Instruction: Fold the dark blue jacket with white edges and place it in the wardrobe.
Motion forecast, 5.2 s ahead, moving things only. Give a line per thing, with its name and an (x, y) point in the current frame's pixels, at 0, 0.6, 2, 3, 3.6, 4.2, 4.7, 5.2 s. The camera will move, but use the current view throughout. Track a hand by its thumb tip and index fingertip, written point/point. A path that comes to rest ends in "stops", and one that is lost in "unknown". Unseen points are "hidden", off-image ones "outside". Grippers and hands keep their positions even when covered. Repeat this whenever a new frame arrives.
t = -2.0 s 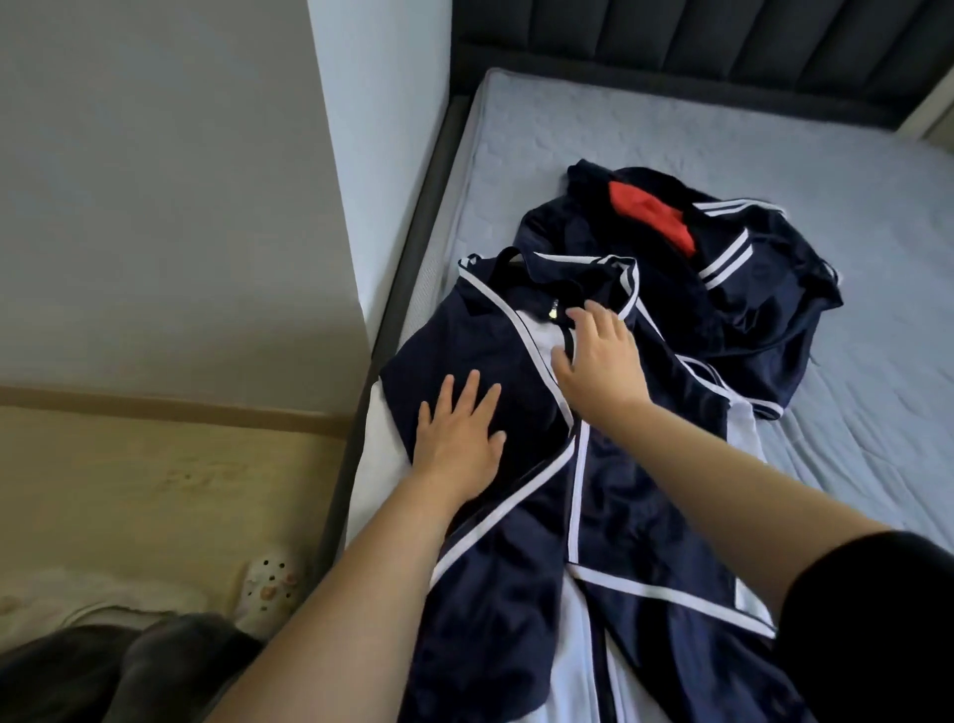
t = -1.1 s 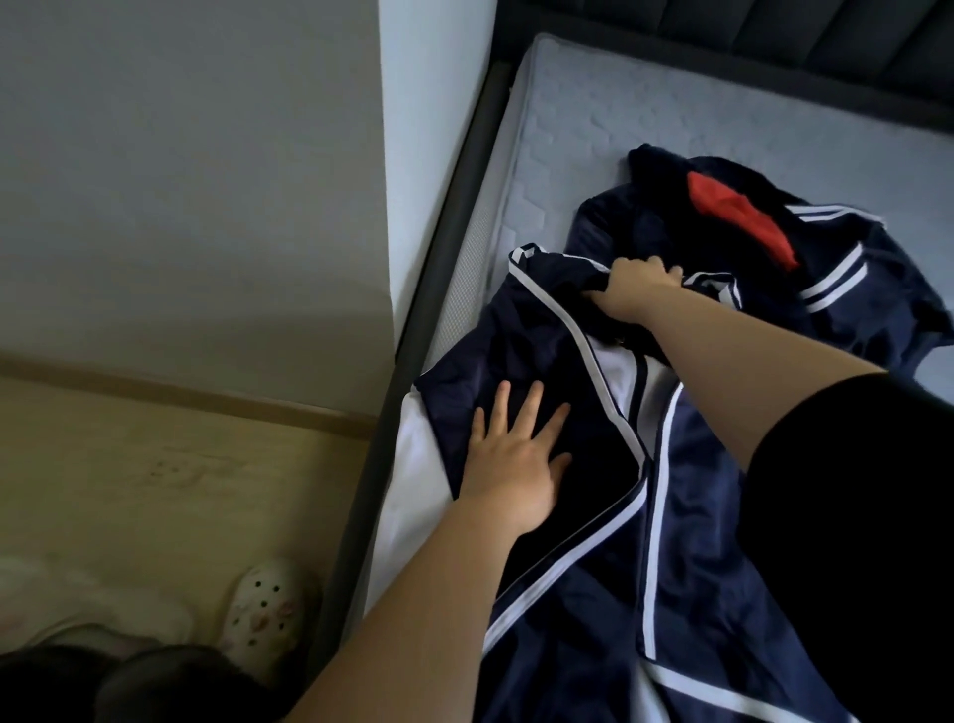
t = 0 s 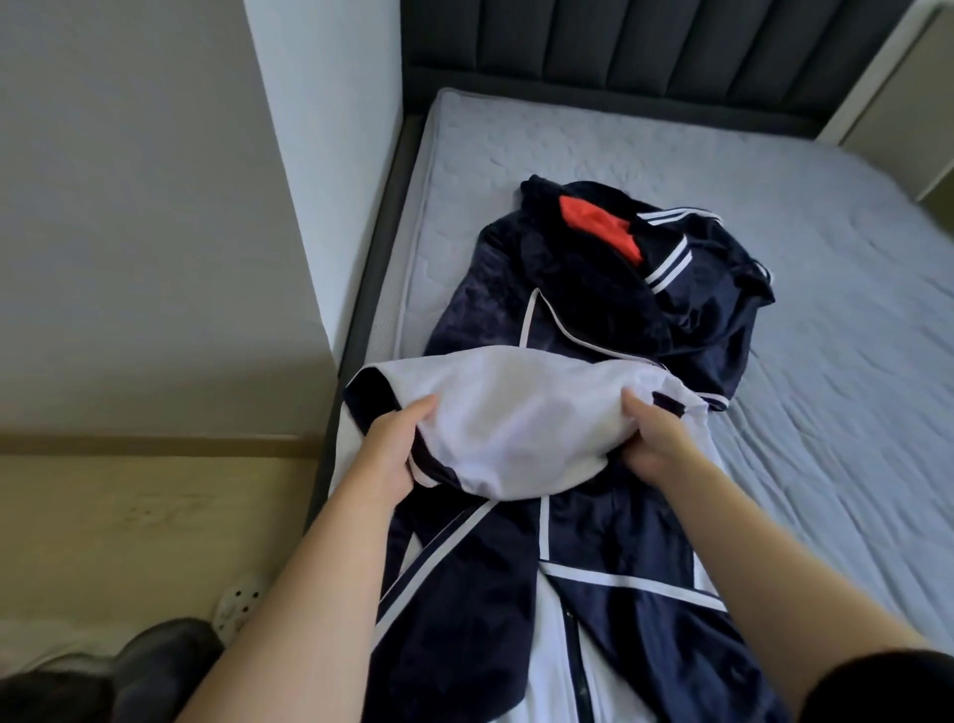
dark blue and white jacket: (540, 522) (539, 528) (539, 528) (535, 521) (551, 494) (546, 551) (549, 559) (553, 557)
left hand: (437, 399)/(445, 406) (410, 382)/(416, 383) (440, 424)/(456, 430) (450, 414)/(421, 386) (408, 341)/(422, 341) (387, 600)/(411, 597) (498, 578)/(459, 564) (459, 555)/(446, 496)
right hand: (620, 389)/(605, 401) (645, 378)/(655, 400) (623, 432)/(615, 423) (588, 423)/(593, 377) (640, 354)/(640, 351) (713, 617)/(705, 603) (689, 618)/(676, 618) (535, 543)/(554, 491)

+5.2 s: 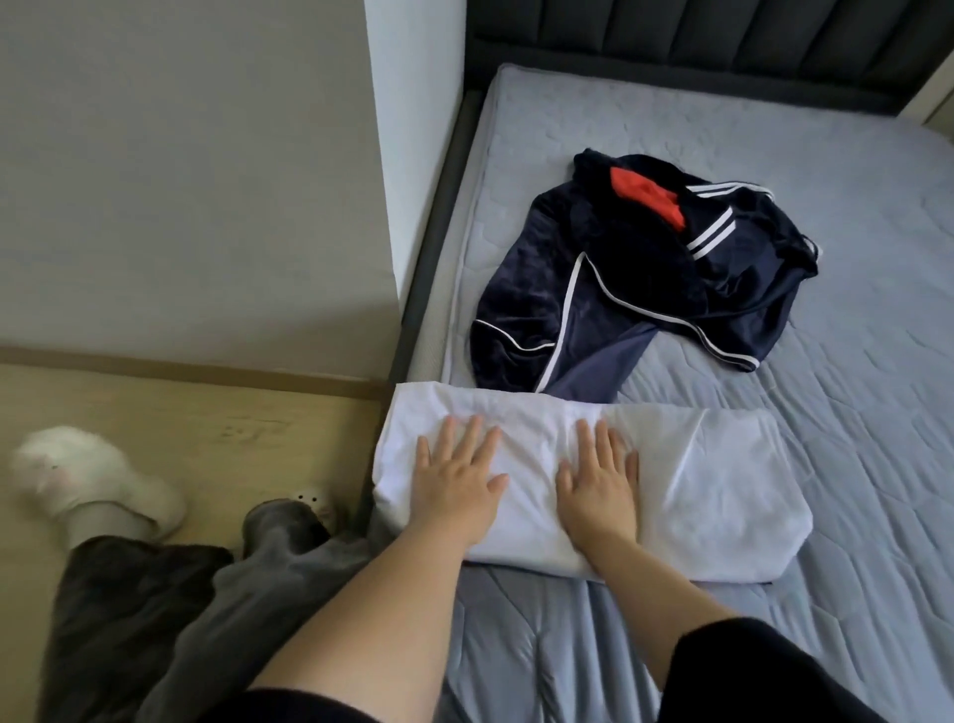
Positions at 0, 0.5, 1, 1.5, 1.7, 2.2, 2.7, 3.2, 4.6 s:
dark blue and white jacket: (581, 480) (580, 485) (578, 486) (583, 484) (581, 481) (584, 473) (517, 458) (534, 461) (544, 459)
left hand: (502, 462)/(493, 416) (508, 435)/(508, 391) (462, 394)/(434, 402) (465, 414)/(436, 438) (466, 450)/(445, 423) (470, 409)/(454, 407) (473, 378)/(487, 389) (503, 437)/(507, 400) (559, 517)/(564, 465)
right hand: (566, 462)/(586, 425) (568, 465)/(587, 426) (568, 465)/(588, 428) (569, 463)/(588, 426) (569, 459)/(587, 420) (544, 421)/(519, 427) (543, 415)/(516, 416) (587, 443)/(584, 439) (591, 461)/(591, 481)

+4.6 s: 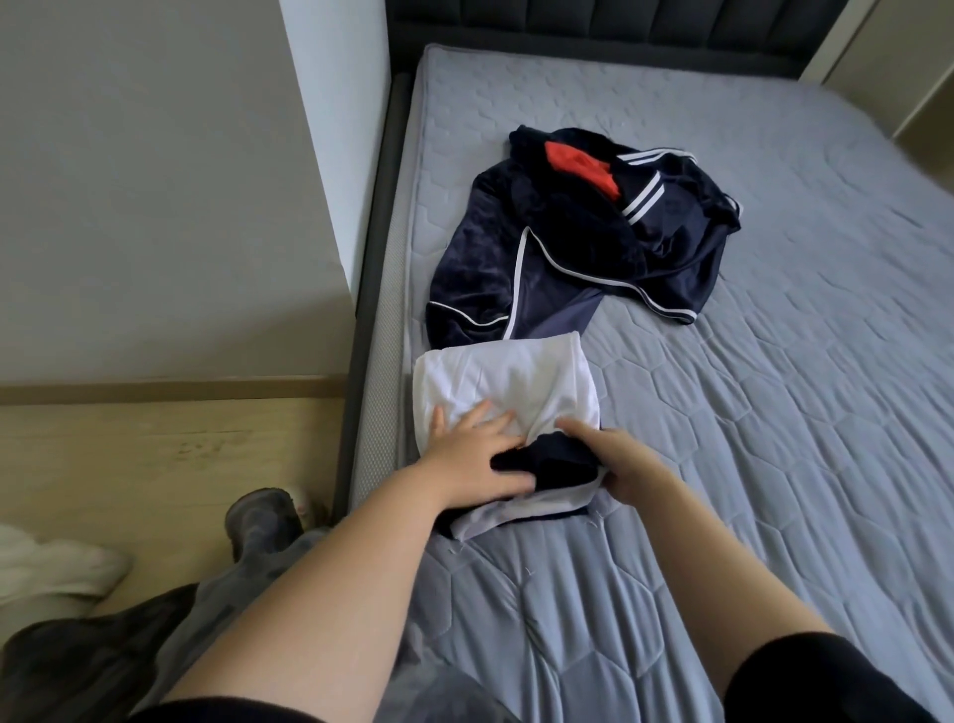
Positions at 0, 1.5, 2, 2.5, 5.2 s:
dark blue and white jacket: (510, 425) (513, 437) (510, 445) (509, 445) outside
left hand: (529, 475)/(528, 427) (422, 425)/(433, 423) (484, 388)/(488, 347) (491, 423)/(468, 378) outside
right hand: (553, 421)/(556, 440) (499, 346)/(528, 366) (549, 340)/(558, 371) (552, 398)/(571, 402) outside

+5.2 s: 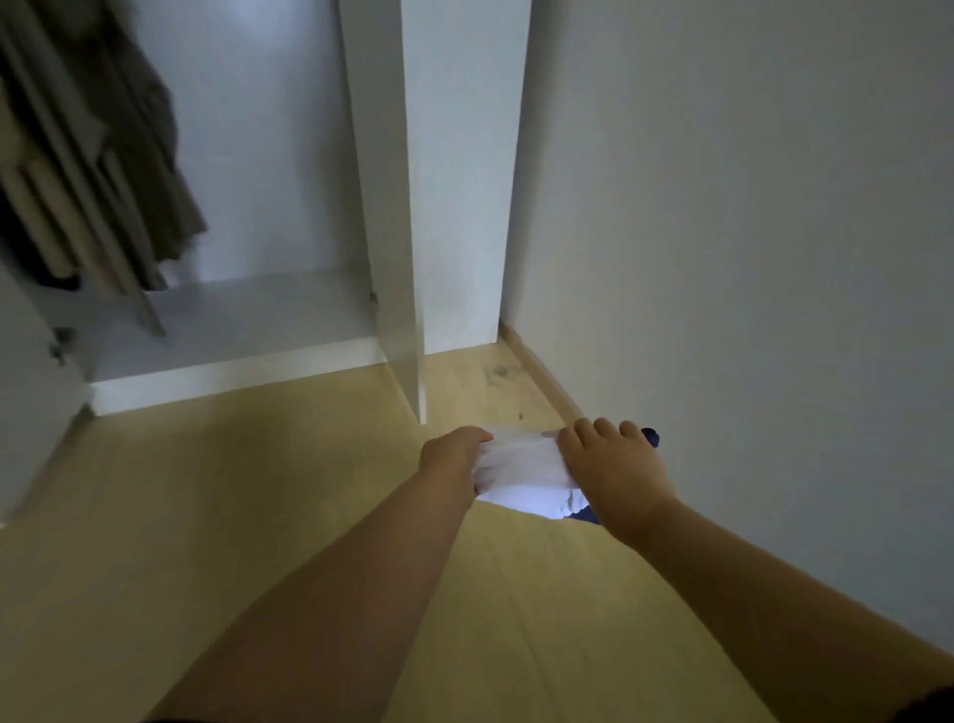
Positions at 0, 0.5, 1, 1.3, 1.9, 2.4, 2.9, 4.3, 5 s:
dark blue and white jacket: (531, 471) outside hidden outside outside outside outside outside outside
right hand: (587, 495)/(568, 439) outside unknown

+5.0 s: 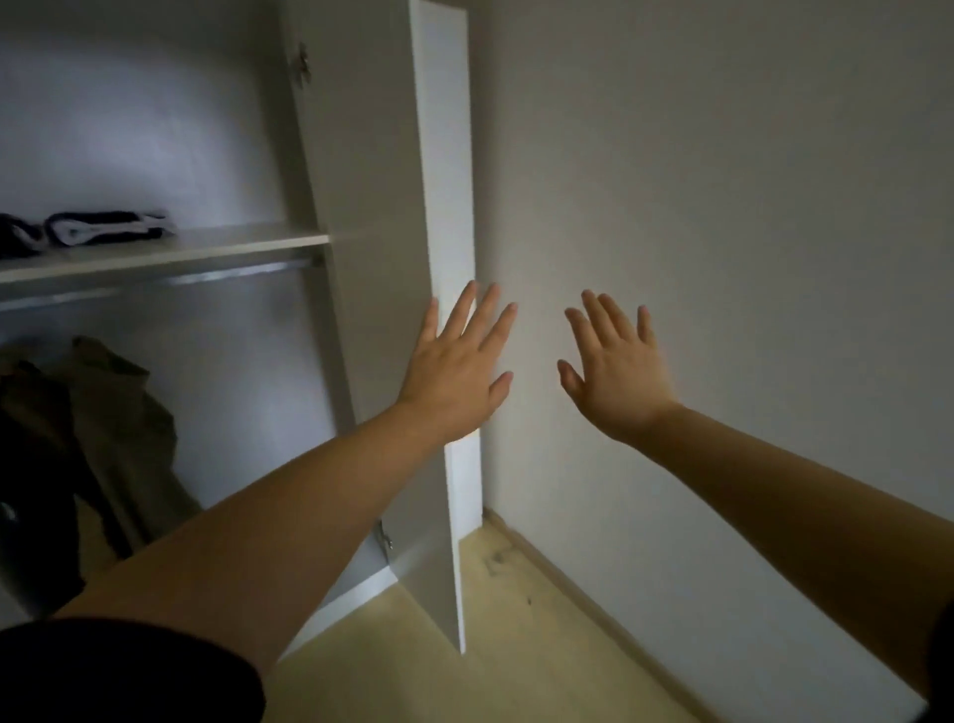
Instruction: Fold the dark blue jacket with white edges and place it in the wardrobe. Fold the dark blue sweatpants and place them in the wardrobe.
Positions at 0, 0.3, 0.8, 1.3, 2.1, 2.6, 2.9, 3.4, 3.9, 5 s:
left hand: (513, 367)/(507, 297) (835, 430)/(850, 340) outside outside outside outside outside outside outside outside
right hand: (555, 355)/(571, 304) (897, 436)/(923, 373) outside outside outside outside outside outside outside outside

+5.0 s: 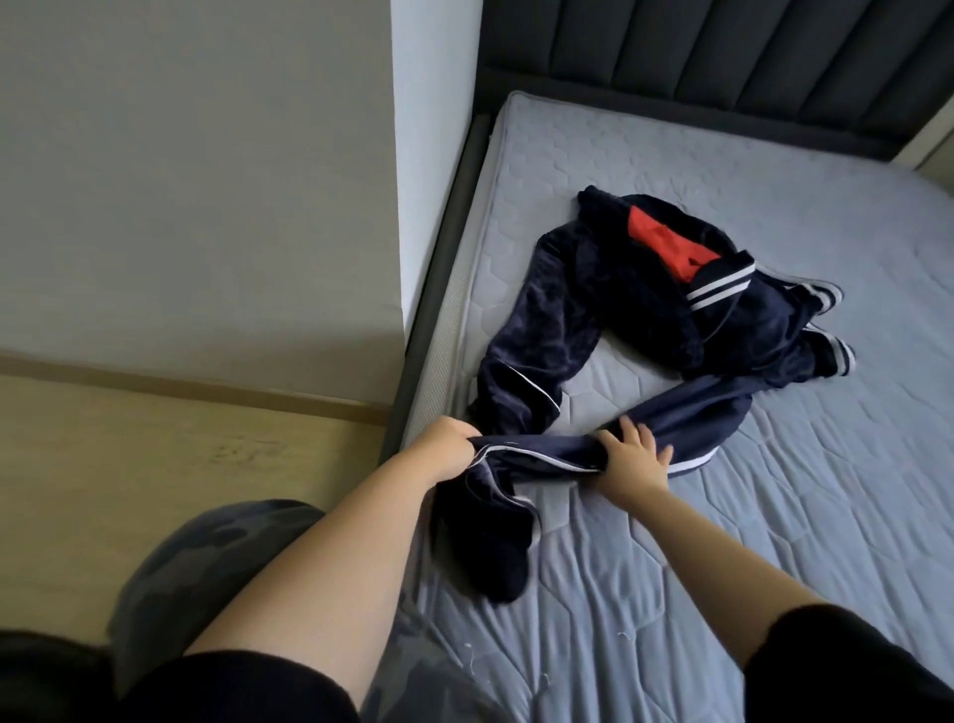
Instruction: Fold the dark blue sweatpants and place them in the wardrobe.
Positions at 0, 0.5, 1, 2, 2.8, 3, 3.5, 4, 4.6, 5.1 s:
dark blue sweatpants with white stripes: (671, 417) (590, 472) (569, 477) (527, 461) (511, 448) (510, 430) (500, 426) (226, 280) hidden hidden
left hand: (462, 454)/(486, 461) (386, 408)/(391, 413) (458, 416)/(467, 401) (406, 381)/(422, 371) (428, 388)/(436, 390) (409, 386)/(415, 387) (415, 356)/(424, 330) (51, 45)/(92, 23) unknown
right hand: (596, 475)/(599, 436) (457, 408)/(480, 374) (537, 444)/(530, 427) (472, 429)/(481, 420) (488, 386)/(472, 384) (456, 501)/(467, 418) (490, 357)/(485, 358) outside/(148, 12) unknown

